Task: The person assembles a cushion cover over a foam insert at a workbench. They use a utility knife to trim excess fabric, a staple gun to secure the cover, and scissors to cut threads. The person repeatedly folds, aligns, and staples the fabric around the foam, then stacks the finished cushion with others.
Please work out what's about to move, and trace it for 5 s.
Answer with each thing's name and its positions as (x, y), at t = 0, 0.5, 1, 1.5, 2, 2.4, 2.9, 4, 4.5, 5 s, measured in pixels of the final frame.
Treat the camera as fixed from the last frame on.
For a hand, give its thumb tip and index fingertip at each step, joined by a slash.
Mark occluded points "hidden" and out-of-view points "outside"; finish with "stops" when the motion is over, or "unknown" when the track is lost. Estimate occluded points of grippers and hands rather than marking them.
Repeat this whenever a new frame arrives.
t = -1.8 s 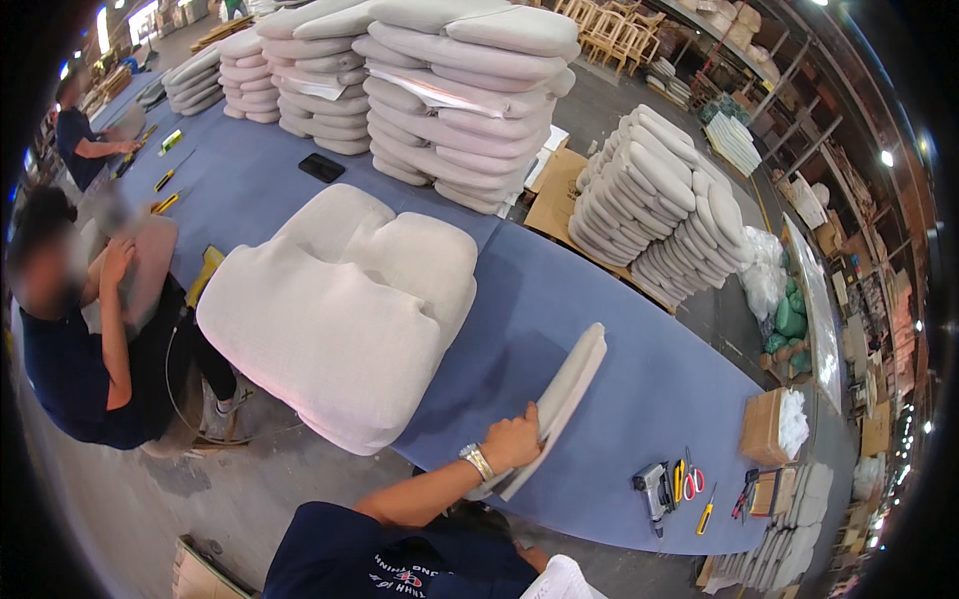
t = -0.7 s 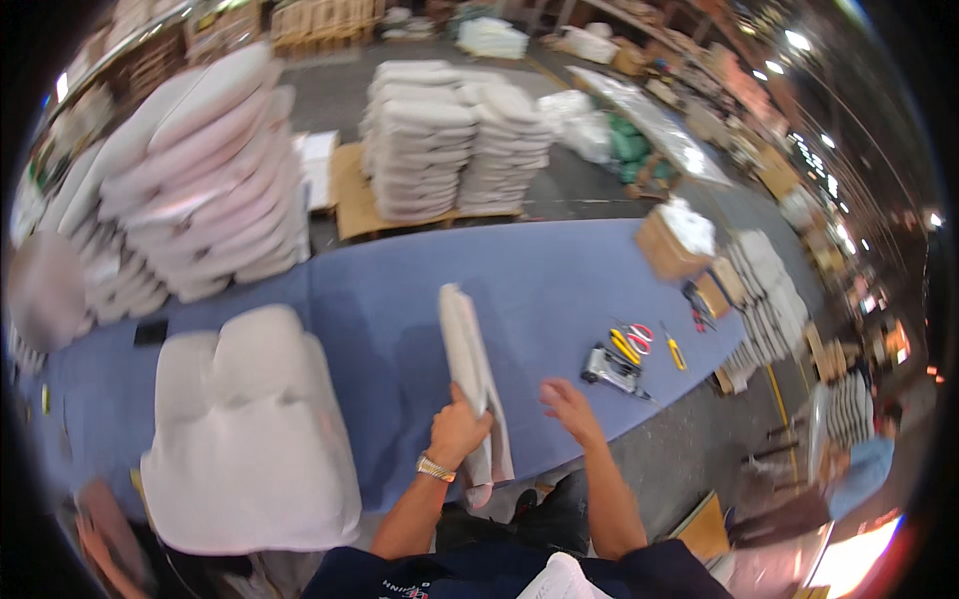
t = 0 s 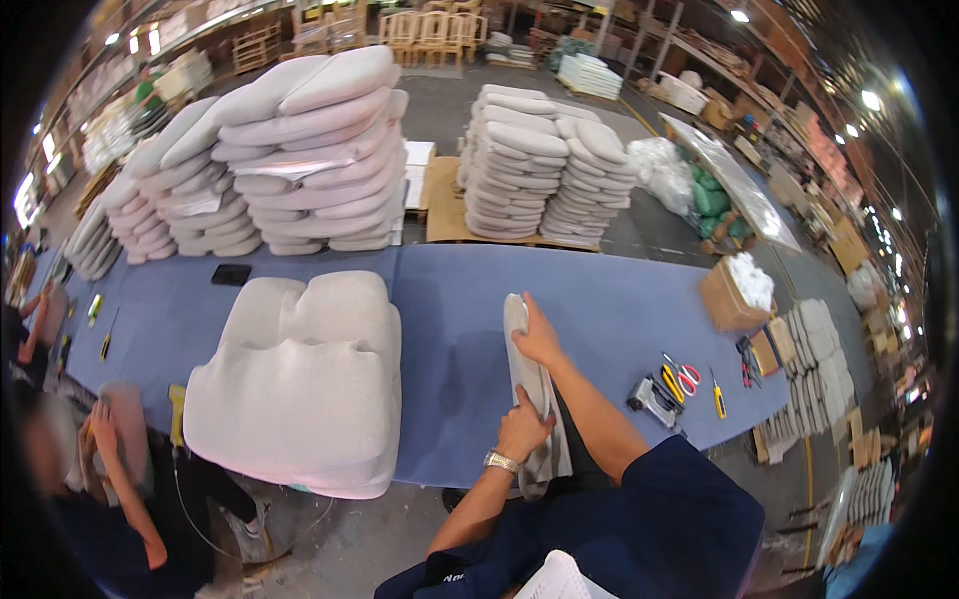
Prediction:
grey fabric-covered cushion: (532, 386) (540, 400) (536, 386) (525, 393) (538, 390) (538, 385) (530, 356) (557, 341) (554, 359) (550, 335)
left hand: (553, 424)/(516, 390) (554, 433)/(519, 406) (509, 317)/(502, 311) (500, 312)/(498, 325) (505, 299)/(505, 299) (517, 293)/(519, 320) (513, 338)/(505, 318) (547, 304)/(553, 311) (526, 319)/(541, 345) (528, 302)/(538, 300)
right hand: (513, 337)/(529, 299) (528, 337)/(533, 321) (526, 321)/(525, 306) (508, 304)/(507, 305) (528, 300)/(523, 306) (531, 304)/(526, 312) (532, 305)/(526, 313) (569, 314)/(564, 322) (594, 322)/(584, 335) (562, 317)/(552, 329)

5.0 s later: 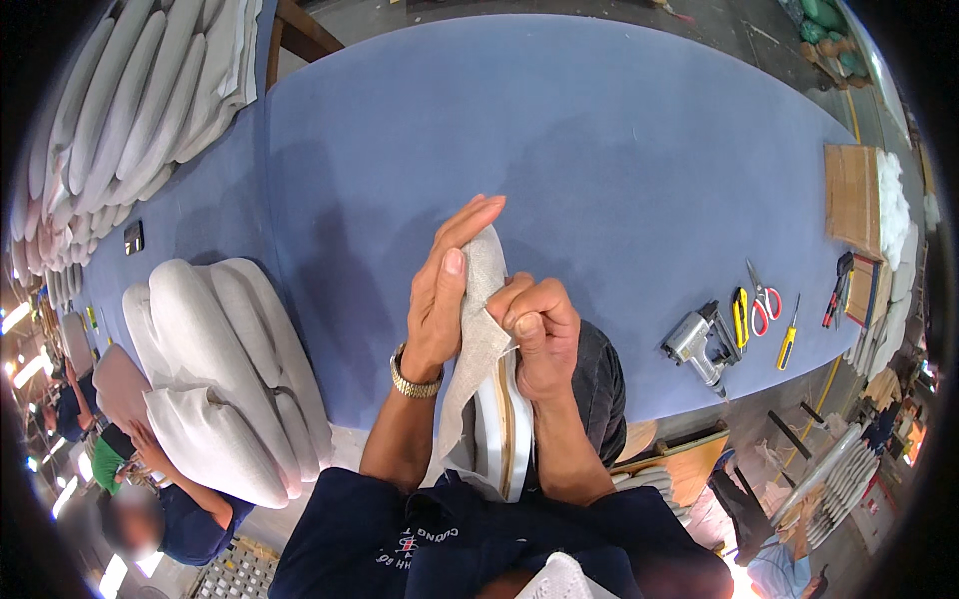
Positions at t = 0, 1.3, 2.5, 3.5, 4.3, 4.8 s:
grey fabric-covered cushion: (489, 367) (534, 386) (514, 353) (520, 366) (344, 576) (340, 473)
silver pneumatic staple gun: (700, 341) (698, 330) (607, 308) (598, 285) (676, 338) (676, 338)
left hand: (455, 245)/(497, 207) (539, 274)/(540, 204) (532, 212)/(566, 219) (553, 175)/(562, 230) outside/(329, 541) (376, 559)/(242, 476)
right hand: (528, 321)/(510, 320) (688, 354)/(710, 319) (622, 381)/(578, 249) (605, 336)/(569, 232) (591, 269)/(593, 148) (195, 282)/(255, 295)

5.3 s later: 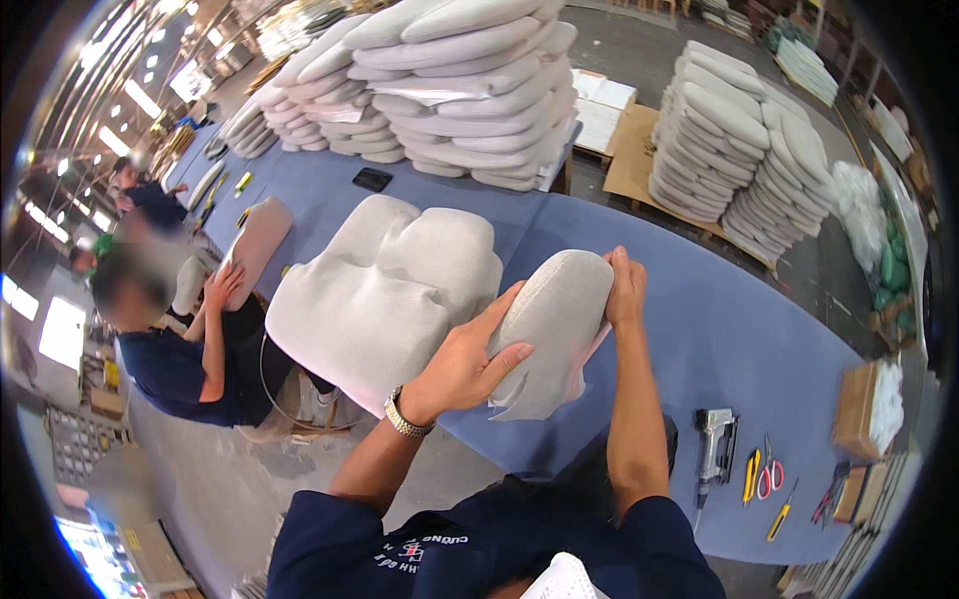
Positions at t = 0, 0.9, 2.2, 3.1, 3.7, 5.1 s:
grey fabric-covered cushion: (551, 329) (591, 366) (560, 374) (476, 432) (613, 389) (608, 396)
left hand: (530, 352)/(517, 283) (587, 389)/(577, 321) (517, 417)/(539, 327) (405, 508)/(394, 477) (545, 450)/(551, 438) (581, 388)/(576, 390)
right hand: (618, 246)/(599, 270) (623, 267)/(603, 289) (617, 259)/(602, 262) (560, 340)/(546, 353) (683, 279)/(659, 288) (651, 383)/(662, 369)

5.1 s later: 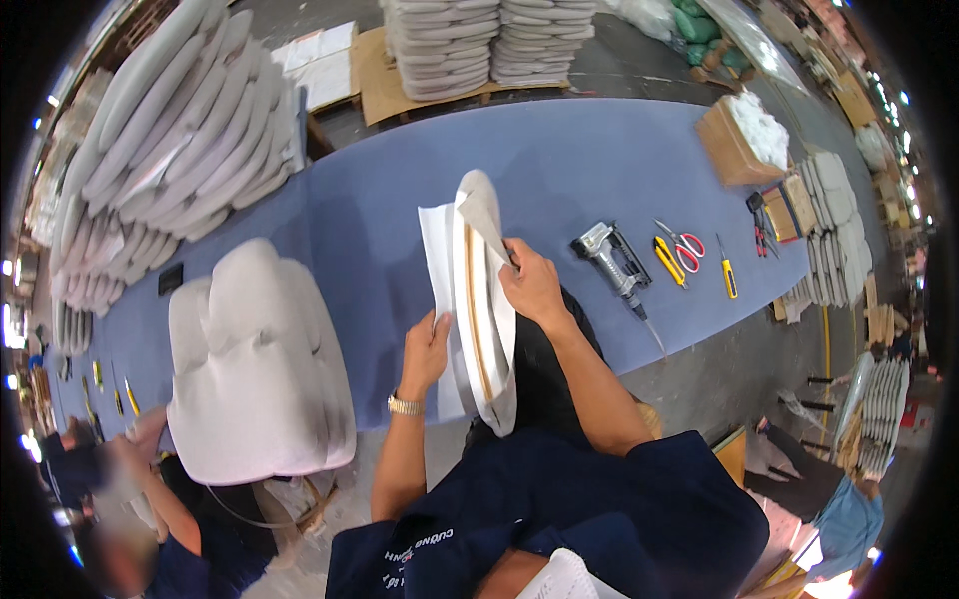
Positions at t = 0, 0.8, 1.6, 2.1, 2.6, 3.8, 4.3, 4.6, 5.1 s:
grey fabric-covered cushion: (474, 299) (480, 322) (501, 347) (467, 322) (472, 317) (459, 310) (433, 344) (437, 330) (450, 325)
left hand: (445, 312)/(444, 315) (492, 151)/(499, 173) (455, 220)/(467, 219) (438, 262)/(432, 226) (443, 235)/(441, 227) (427, 290)/(428, 279) (358, 232)/(382, 226) (404, 234)/(430, 241) (422, 235)/(443, 236)
right hand: (501, 261)/(503, 241) (482, 243)/(490, 232) (480, 227)/(474, 237) (449, 229)/(456, 250) (451, 228)/(463, 245) (443, 225)/(425, 225) (385, 277)/(388, 254) (399, 290)/(408, 249) (442, 298)/(451, 267)

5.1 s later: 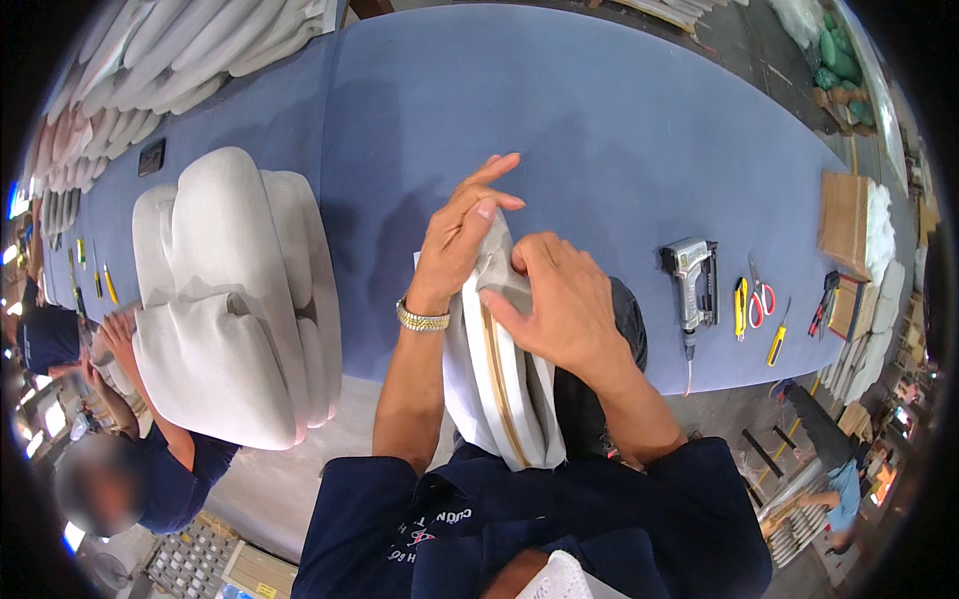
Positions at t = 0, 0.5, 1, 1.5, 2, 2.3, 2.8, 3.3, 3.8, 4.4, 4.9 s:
grey fabric-covered cushion: (494, 352) (548, 351) (550, 351) (542, 340) (530, 328) (542, 322) (534, 323) (524, 311) (508, 303) (530, 336) (536, 330)
silver pneumatic staple gun: (689, 282) (689, 282) (689, 282) (689, 282) (696, 272) (698, 273) (617, 290) (615, 281) (616, 267) (599, 236) (681, 248)
left hand: (491, 201)/(522, 207) (572, 197)/(595, 211) (574, 222)/(590, 216) (552, 233)/(559, 185) (557, 243)/(558, 185) (548, 244)/(545, 186) (546, 256)/(552, 186) (549, 260)/(555, 180) (543, 255)/(529, 162) (545, 229)/(525, 153) (540, 216)/(529, 157)
right hand: (493, 302)/(520, 262) (585, 271)/(602, 262) (550, 306)/(570, 314) (603, 298)/(612, 292) (688, 288)/(709, 259) (676, 288)/(685, 251) (614, 333)/(593, 229) (597, 322)/(581, 216) (582, 282)/(566, 202) (602, 272)/(574, 200) (660, 233)/(671, 209)

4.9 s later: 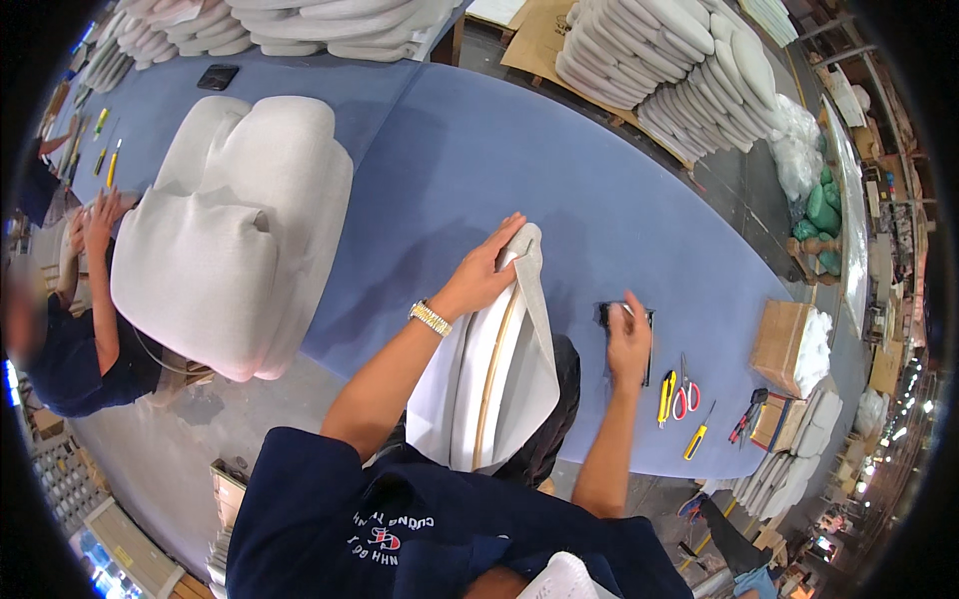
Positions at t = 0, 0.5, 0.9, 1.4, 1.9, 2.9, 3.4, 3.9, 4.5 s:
grey fabric-covered cushion: (489, 356) (509, 326) (497, 282) (506, 336) (506, 324) (435, 350) (455, 319) (452, 297) (458, 281)
silver pneumatic staple gun: (623, 326) (621, 338) (619, 347) stops
left hand: (519, 264)/(525, 216) (598, 285)/(612, 195) (559, 389)/(596, 322) (413, 388)/(423, 313) (462, 359)/(449, 267) (386, 401)/(366, 358) (418, 370)/(401, 313) (417, 350)/(388, 296) (432, 369)/(400, 307)
right hand: (609, 308)/(622, 293) (608, 252)/(582, 202) (620, 273)/(653, 186) (627, 318)/(655, 227) (642, 275)/(623, 256) (542, 297)/(558, 283) (481, 319)/(492, 319) (510, 292)/(511, 290) (506, 249)/(493, 254)

